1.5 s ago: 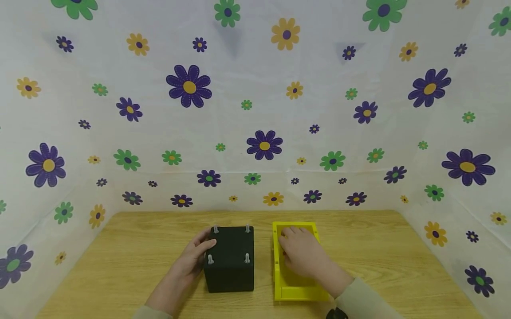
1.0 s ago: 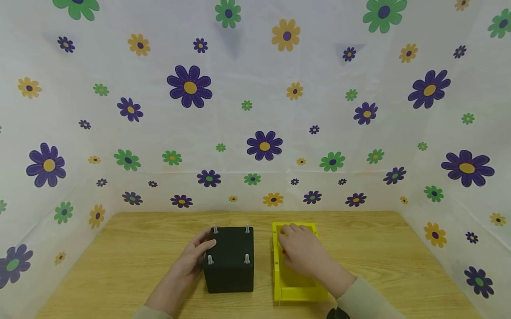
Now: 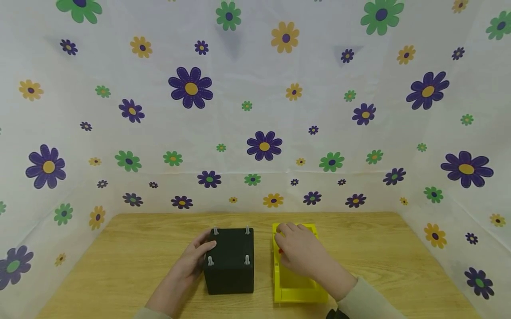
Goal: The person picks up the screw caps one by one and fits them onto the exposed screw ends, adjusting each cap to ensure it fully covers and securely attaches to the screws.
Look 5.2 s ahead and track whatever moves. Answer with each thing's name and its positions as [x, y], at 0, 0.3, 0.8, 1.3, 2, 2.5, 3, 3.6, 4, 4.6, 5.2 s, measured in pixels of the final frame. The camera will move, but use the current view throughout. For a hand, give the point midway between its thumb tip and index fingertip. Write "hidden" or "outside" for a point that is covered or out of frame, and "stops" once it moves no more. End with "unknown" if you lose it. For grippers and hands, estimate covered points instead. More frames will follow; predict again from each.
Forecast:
red screw cap: [280, 251] [279, 252] [275, 252] [270, 252] [268, 253] [264, 253] [261, 253] [257, 254] [256, 255] [253, 255] [251, 254]
right hand: [273, 243] [271, 243] [266, 242] [262, 243] [258, 245] [256, 245] [252, 246] [250, 248] [246, 247] stops

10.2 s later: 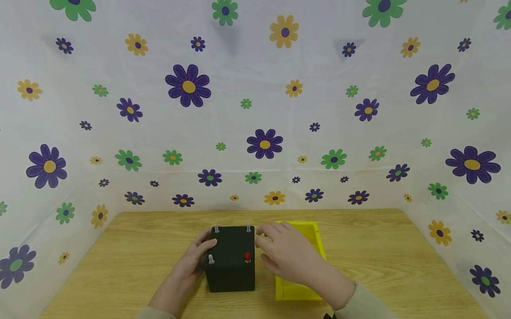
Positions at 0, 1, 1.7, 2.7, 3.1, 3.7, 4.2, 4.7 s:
right hand: [250, 245] [262, 246] [272, 244] [278, 247] stops

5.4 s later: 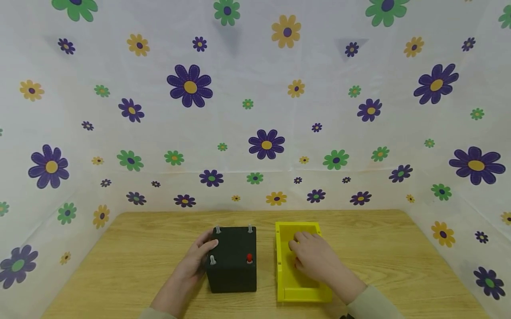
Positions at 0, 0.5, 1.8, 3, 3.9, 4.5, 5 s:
right hand: [284, 248] [285, 248] [284, 251] [280, 249] [279, 245] [276, 241] [277, 238]

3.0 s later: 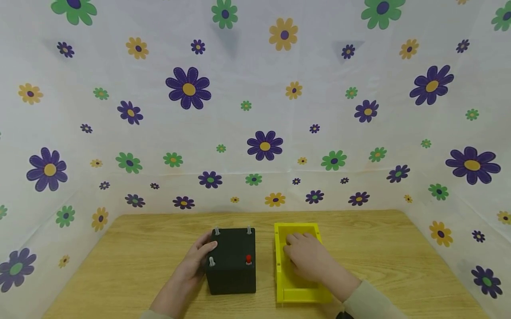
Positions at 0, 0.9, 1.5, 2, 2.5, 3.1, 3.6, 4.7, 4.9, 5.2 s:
right hand: [279, 250] [278, 246] [275, 242] [276, 239] [275, 238] [271, 237] [267, 236] [260, 231] [259, 231] [256, 230]

